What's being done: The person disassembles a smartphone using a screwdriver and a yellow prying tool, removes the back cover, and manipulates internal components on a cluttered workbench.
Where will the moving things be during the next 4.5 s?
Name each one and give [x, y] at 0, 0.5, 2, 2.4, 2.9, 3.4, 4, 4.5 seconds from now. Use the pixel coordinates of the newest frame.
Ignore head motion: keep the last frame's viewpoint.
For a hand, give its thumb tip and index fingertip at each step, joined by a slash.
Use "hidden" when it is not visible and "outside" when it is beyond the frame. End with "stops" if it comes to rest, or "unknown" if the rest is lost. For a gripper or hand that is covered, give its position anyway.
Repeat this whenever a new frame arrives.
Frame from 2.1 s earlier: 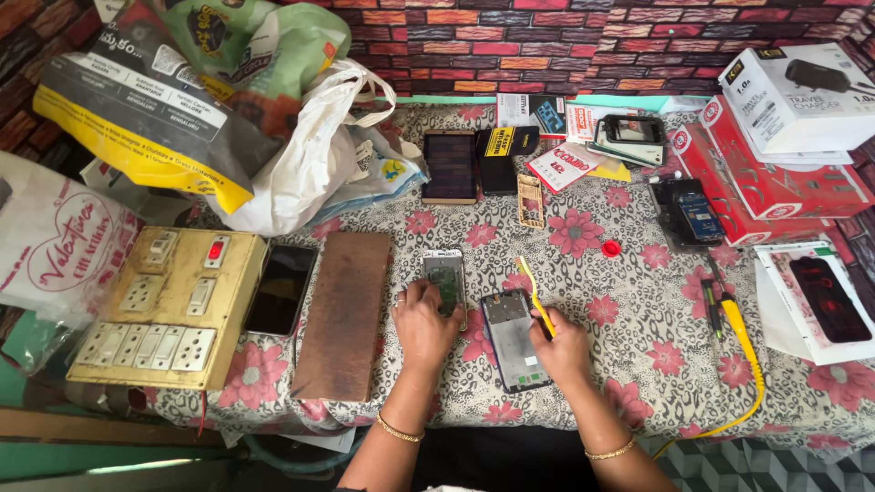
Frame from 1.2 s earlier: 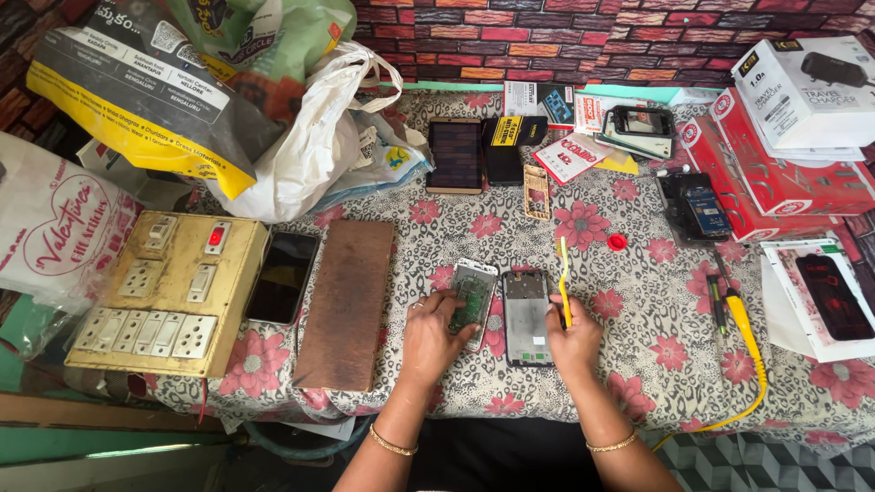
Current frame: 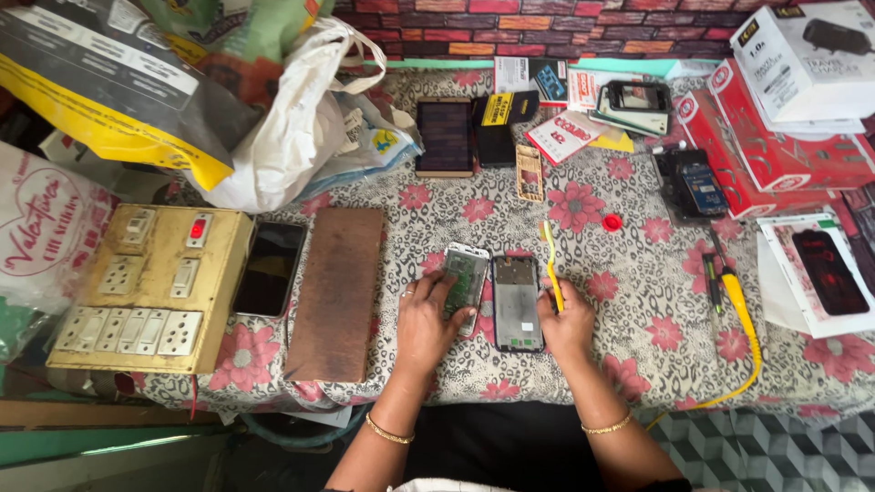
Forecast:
left hand: [474, 312]/[451, 277] [479, 322]/[448, 273] [487, 328]/[458, 345] [488, 331]/[462, 340] [484, 333]/[460, 341] [476, 334]/[459, 342] [481, 335]/[462, 342] [484, 336]/[464, 339]
right hand: [544, 296]/[546, 281] [524, 297]/[545, 270] [537, 278]/[545, 254] [438, 228]/[425, 215] [413, 236]/[393, 227] [413, 233]/[401, 234] [418, 236]/[397, 226] [411, 223]/[411, 220]

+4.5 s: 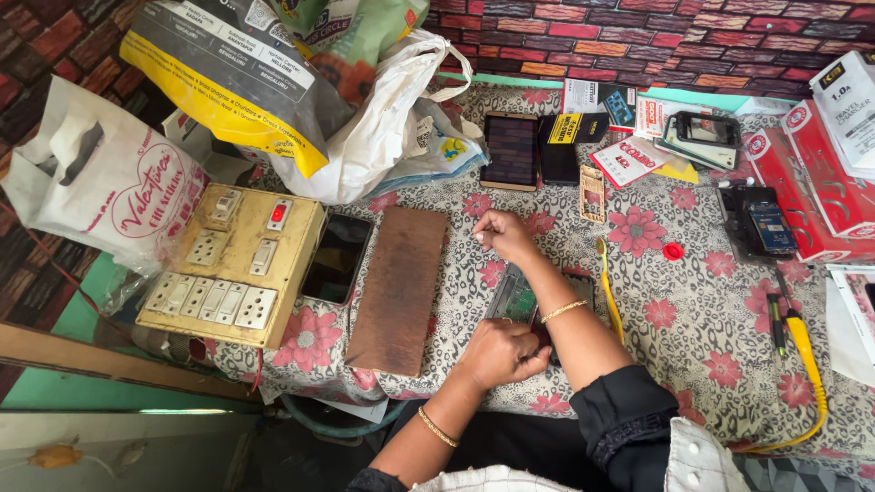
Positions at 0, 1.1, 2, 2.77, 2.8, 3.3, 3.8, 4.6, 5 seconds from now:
yellow toothbrush: [608, 290] [608, 290] [608, 290] [621, 274] [620, 273] [685, 287] [738, 311] [789, 327] [798, 357]
left hand: [548, 352]/[526, 353] [544, 349]/[533, 345] [590, 392]/[572, 361] [587, 383]/[567, 372] [586, 382]/[566, 373] [583, 379]/[562, 371] [581, 381]/[560, 371] [570, 380]/[553, 369] [559, 363]/[551, 367]
right hand: [473, 233]/[473, 231] [522, 233]/[523, 228] [628, 326]/[630, 326] [606, 316]/[609, 310] [606, 313]/[607, 307] [684, 320]/[682, 313] [739, 343]/[740, 337] [796, 354]/[807, 345] [686, 279]/[695, 281]

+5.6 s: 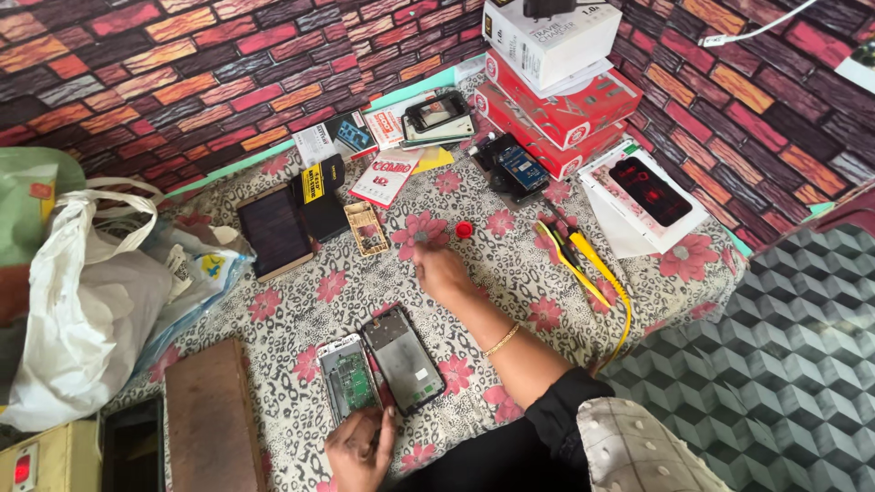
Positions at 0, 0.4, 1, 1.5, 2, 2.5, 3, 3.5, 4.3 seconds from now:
black phone with blue battery: [520, 168] [520, 168] [520, 168] [512, 161] [479, 140] [456, 135] [505, 159] [503, 174] [507, 180]
left hand: [384, 406]/[388, 419] [429, 332]/[418, 329] [529, 206]/[513, 175] [516, 176]/[516, 161] [469, 153]/[467, 138] [456, 149]/[451, 130] [502, 172]/[499, 138] [508, 210]/[473, 159] [498, 188]/[502, 178]
right hand: [423, 264]/[419, 257] [400, 277]/[399, 270] [384, 304]/[379, 296] [375, 300]/[374, 292] [375, 311]/[365, 296] [377, 317]/[363, 299] [377, 318]/[360, 299] [378, 315]/[365, 303] [373, 326]/[358, 307]

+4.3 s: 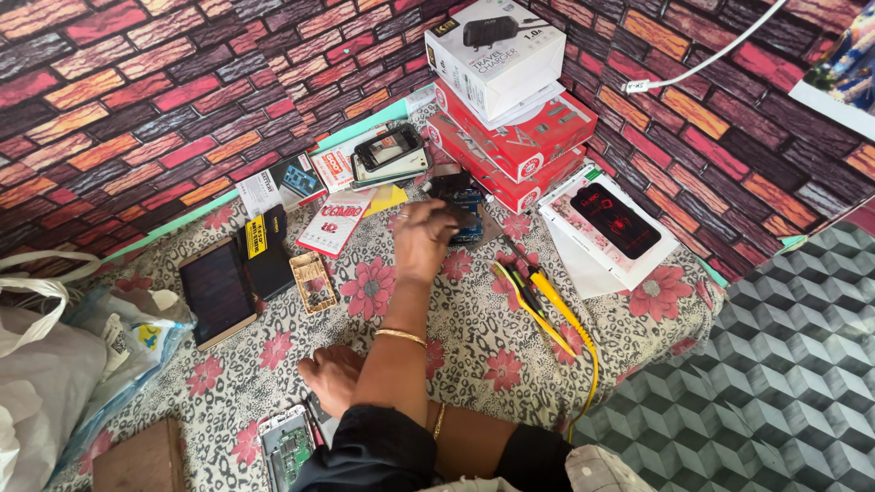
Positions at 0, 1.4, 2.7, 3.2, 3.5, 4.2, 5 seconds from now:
white phone with green circuit board: [287, 448] [287, 448] outside outside stops
small dark phone cover: [454, 219] [482, 230] stops
left hand: [450, 232]/[452, 222] [437, 244]/[439, 204] outside/[183, 491] [390, 469]/[315, 424] [403, 476]/[344, 436] outside outside
right hand: [326, 389]/[308, 370] [327, 376]/[318, 368] [341, 345]/[339, 342] [345, 354]/[345, 351] [375, 360]/[370, 357] [392, 348]/[390, 341] [390, 349]/[384, 345]

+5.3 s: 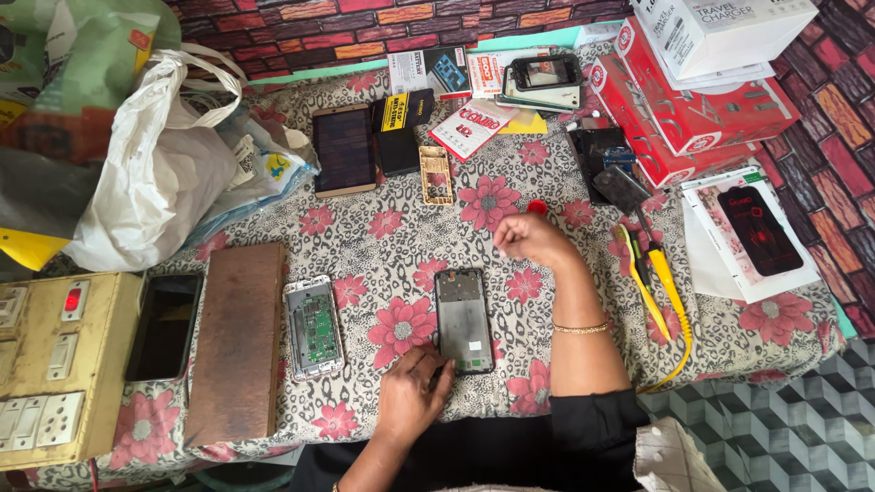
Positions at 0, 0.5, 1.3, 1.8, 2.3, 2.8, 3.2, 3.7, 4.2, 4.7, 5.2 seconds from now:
yellow toothbrush: [643, 284] [643, 284] [643, 284] [643, 284] [643, 284] [643, 284] [643, 284] [643, 284] [643, 284] [643, 284] [594, 284]
gold phone casing: [436, 176] [436, 176] [436, 176] [465, 153] [598, 109] [599, 111] [561, 146] [518, 136] stops
red and white combo card: [469, 128] [469, 128] [469, 128] [469, 128] [577, 104] [559, 129] [564, 130] [526, 108] stops
right hand: [500, 251]/[496, 243] [604, 250]/[612, 242] [469, 217]/[470, 203] [470, 166]/[468, 160] [598, 134]/[607, 127] [620, 124]/[622, 116] [589, 144]/[606, 135] [549, 135]/[558, 114] [598, 142]/[596, 126] [651, 270]/[652, 253] [612, 308]/[610, 293]

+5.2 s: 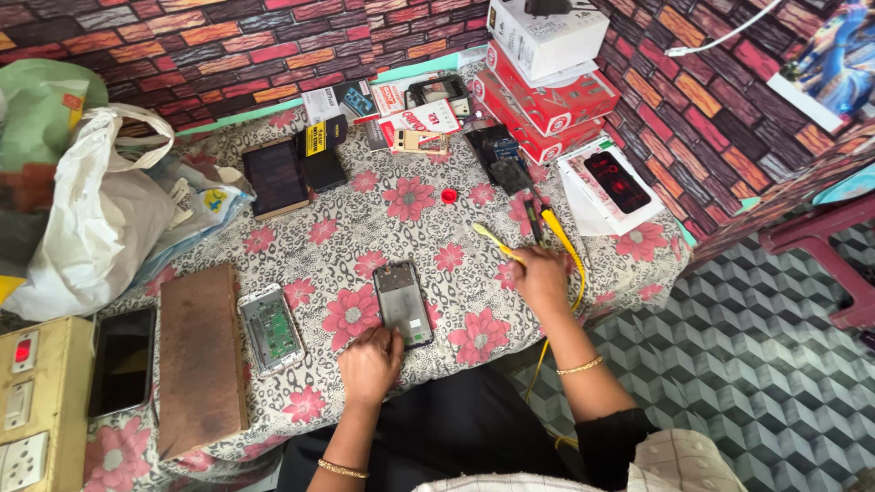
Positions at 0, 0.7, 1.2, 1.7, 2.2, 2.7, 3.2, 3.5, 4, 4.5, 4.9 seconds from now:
blue-edged phone with gray interior: [402, 305] [402, 305] [402, 305] [402, 305] [409, 311] [385, 299] [388, 302] [382, 309] [382, 308] [376, 307] [382, 298]
black and green screwdriver: [535, 223] [570, 210] [441, 233] [421, 269] [423, 266] [417, 280] [409, 290] [401, 295] [400, 293] [410, 290] [410, 283]
left hand: [395, 329]/[386, 345] [381, 343]/[369, 326] [398, 365]/[384, 320] [381, 329]/[366, 323] [390, 317]/[374, 307] [361, 307]/[354, 289] [378, 300]/[343, 266] [369, 299]/[348, 266] [367, 295]/[352, 266] [365, 287]/[342, 272] [358, 296]/[343, 270]
right hand: [521, 262]/[517, 250] [561, 213]/[563, 207] [431, 245]/[453, 204] [411, 274]/[414, 257] [407, 279]/[407, 267] [408, 290]/[404, 287] [401, 308]/[397, 293] [393, 314]/[387, 299] [394, 313]/[388, 299] [402, 305]/[395, 292] [401, 293]/[398, 293]

